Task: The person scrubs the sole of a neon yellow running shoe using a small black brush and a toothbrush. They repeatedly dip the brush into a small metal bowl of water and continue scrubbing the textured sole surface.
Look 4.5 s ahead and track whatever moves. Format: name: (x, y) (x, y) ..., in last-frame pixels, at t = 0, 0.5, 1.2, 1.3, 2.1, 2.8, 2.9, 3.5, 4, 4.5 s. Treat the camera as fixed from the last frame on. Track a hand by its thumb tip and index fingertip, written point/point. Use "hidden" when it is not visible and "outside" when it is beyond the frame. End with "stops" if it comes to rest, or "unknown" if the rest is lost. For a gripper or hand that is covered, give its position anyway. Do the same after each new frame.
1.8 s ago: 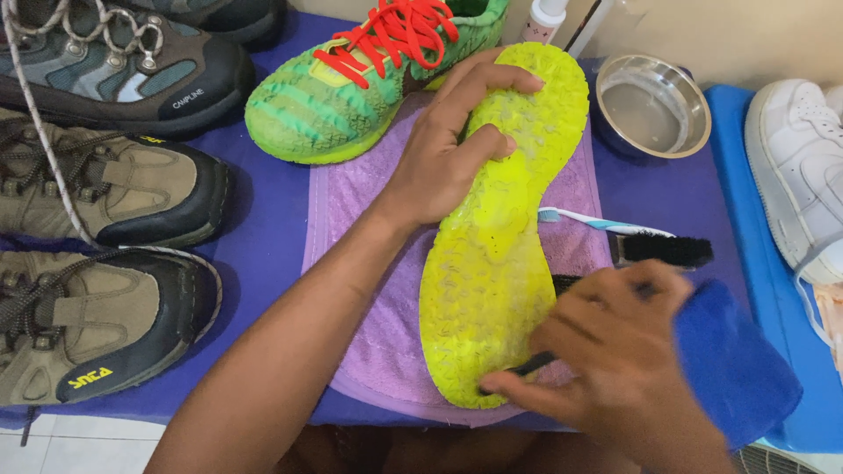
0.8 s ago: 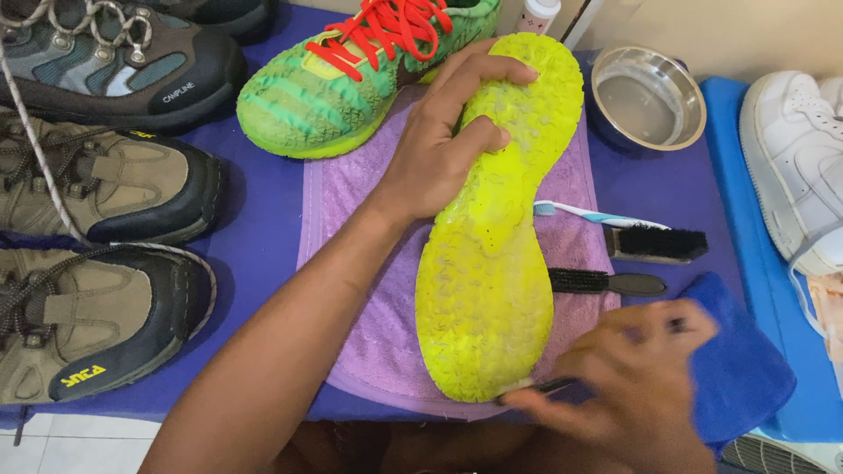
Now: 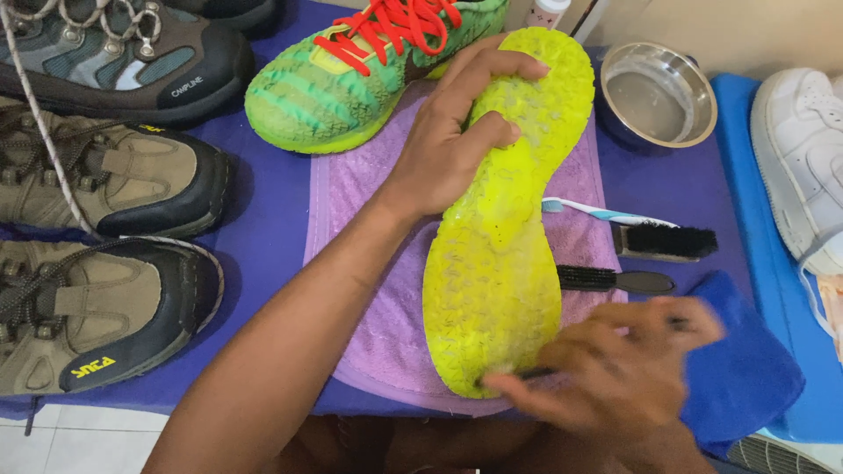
black toothbrush: (580, 361) (539, 346) (529, 301) (575, 296) (559, 260) (503, 251) (485, 279) (513, 201) (476, 252) (569, 190)
left hand: (507, 132)/(537, 76) (508, 133)/(539, 75) (509, 135)/(539, 74) (508, 135)/(540, 73) (510, 136)/(541, 74) (513, 117)/(543, 76) (502, 130)/(543, 74) (506, 126)/(524, 51) (510, 116)/(542, 76) (512, 134)/(543, 72)
right hand: (489, 376)/(547, 364) (446, 375)/(516, 359) (443, 349)/(509, 317) (488, 341)/(554, 316) (466, 305)/(532, 270) (433, 288)/(498, 255) (413, 351)/(473, 295) (444, 231)/(512, 181) (415, 303)/(477, 260) (499, 218)/(568, 186)

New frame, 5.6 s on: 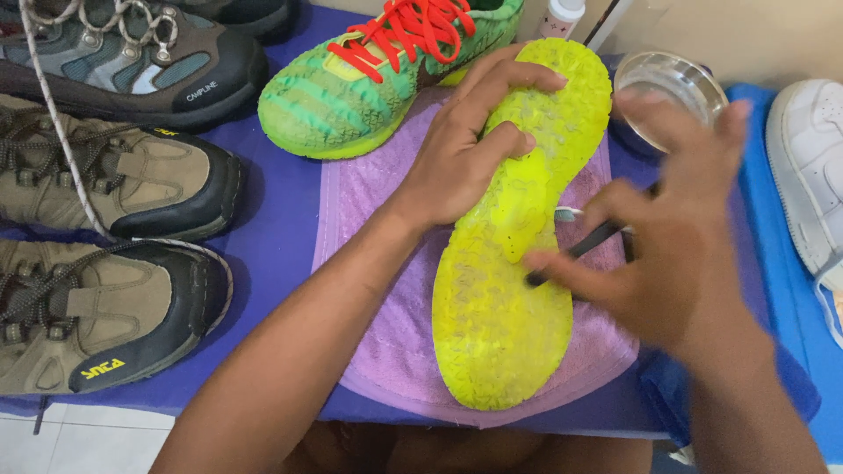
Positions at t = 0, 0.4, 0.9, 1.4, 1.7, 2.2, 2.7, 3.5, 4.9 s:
black toothbrush: (603, 233) (505, 319) (553, 292) (486, 318) (483, 300) (511, 225) (533, 193) (485, 254) (520, 188)
left hand: (522, 146)/(555, 84) (521, 143)/(556, 86) (521, 144)/(556, 84) (523, 140)/(559, 85) (522, 140)/(558, 84) (506, 98)/(551, 74) (511, 113)/(553, 87) (512, 103)/(556, 86) (504, 107)/(529, 59)
right hand: (528, 252)/(574, 234) (447, 358)/(499, 311) (483, 315)/(541, 291) (428, 355)/(480, 308) (423, 334)/(473, 296) (440, 256)/(492, 223) (470, 211)/(523, 182) (434, 293)/(480, 249) (459, 215)/(509, 187)

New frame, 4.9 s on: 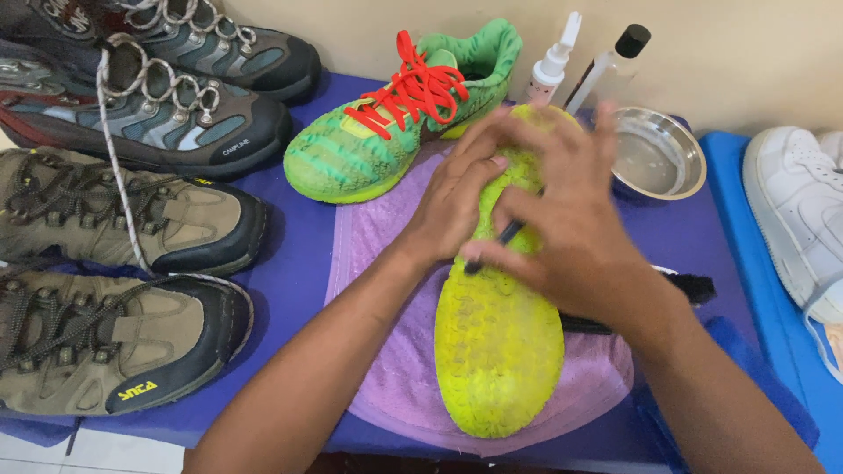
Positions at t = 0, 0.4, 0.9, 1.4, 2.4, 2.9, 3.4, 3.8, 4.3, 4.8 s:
black toothbrush: (512, 229) (521, 220) (534, 205) (542, 186) (490, 284) (507, 257) (522, 218) (499, 275) (519, 317) (523, 367)
left hand: (498, 160)/(518, 120) (501, 160)/(541, 145) (501, 162)/(541, 143) (498, 160)/(537, 139) (502, 159)/(541, 142) (499, 160)/(531, 131) (501, 160)/(541, 145) stops
right hand: (459, 253)/(503, 228) (478, 224)/(506, 217) (485, 215)/(520, 207) (495, 192)/(523, 178) (442, 315)/(485, 283) (463, 277)/(498, 251) (469, 224)/(510, 218) (447, 294)/(483, 277) (473, 352)/(504, 322) (477, 395)/(518, 367)

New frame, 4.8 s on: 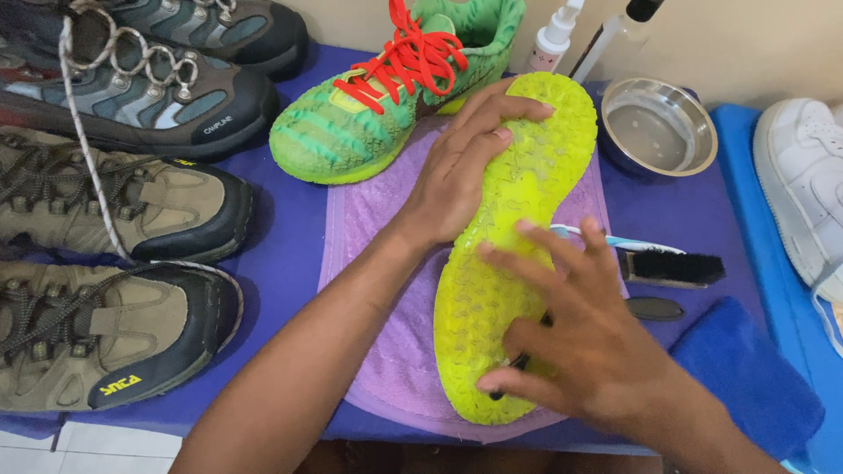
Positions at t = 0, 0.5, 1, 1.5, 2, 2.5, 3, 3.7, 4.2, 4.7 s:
black toothbrush: (524, 354) (525, 359) (543, 348) (536, 342) (606, 315) (688, 175) (666, 160) (654, 162) stops
right hand: (476, 384)/(519, 354) (475, 384)/(521, 359) (486, 361)/(538, 347) (477, 345)/(524, 341) (540, 338)/(596, 313) (714, 201)/(695, 164) (676, 177)/(662, 148) (634, 168)/(639, 153) (701, 121)/(676, 129) (671, 157)/(707, 144)

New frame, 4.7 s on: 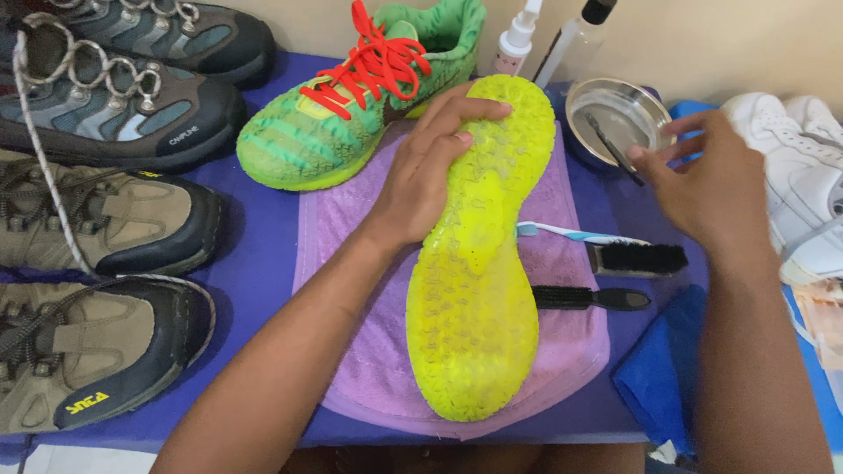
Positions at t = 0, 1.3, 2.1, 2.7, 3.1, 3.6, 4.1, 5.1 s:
black toothbrush: (615, 151) (609, 153) (582, 206) (520, 236) (498, 233) (526, 213) (526, 219) (535, 214)
left hand: (457, 137)/(504, 114) (457, 138)/(496, 86) (460, 140)/(501, 109) (474, 146)/(512, 121) (472, 144)/(502, 124) (471, 147)/(510, 121) (479, 194)/(492, 165) (490, 289)/(493, 312)
right hand: (632, 152)/(665, 138) (621, 197)/(630, 196) (594, 214)/(582, 211) (465, 285)/(538, 211) (455, 265)/(512, 206) (484, 233)/(535, 195) (482, 241)/(529, 211) (485, 234)/(529, 215)

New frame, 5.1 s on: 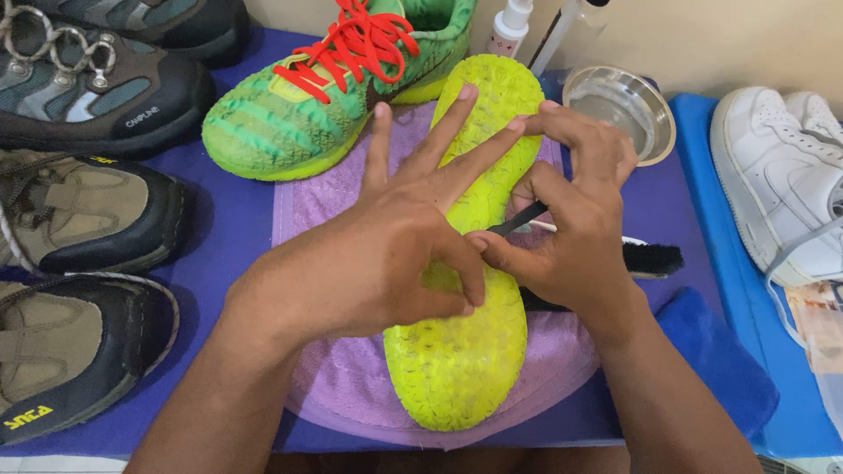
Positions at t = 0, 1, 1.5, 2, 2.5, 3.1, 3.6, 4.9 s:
running shoe with neon yellow sole: (469, 238) (464, 237) (462, 239) (464, 239) (464, 242) (463, 252) stops
black toothbrush: (528, 215) (520, 220) (522, 221) (520, 221) (529, 106) (519, 122) (520, 120) (514, 113)
left hand: (477, 295)/(480, 320) (414, 187)/(407, 208) (401, 88)/(438, 60) (438, 109)/(464, 47) (450, 93)/(474, 51) (451, 98)/(483, 58) (446, 104)/(481, 69) (429, 88)/(477, 57)
right hand: (473, 235)/(521, 214) (468, 236)/(521, 216) (468, 234)/(522, 216) (468, 235)/(523, 218) (458, 128)/(528, 108) (453, 160)/(505, 123) (451, 159)/(508, 126) (448, 138)/(506, 119)

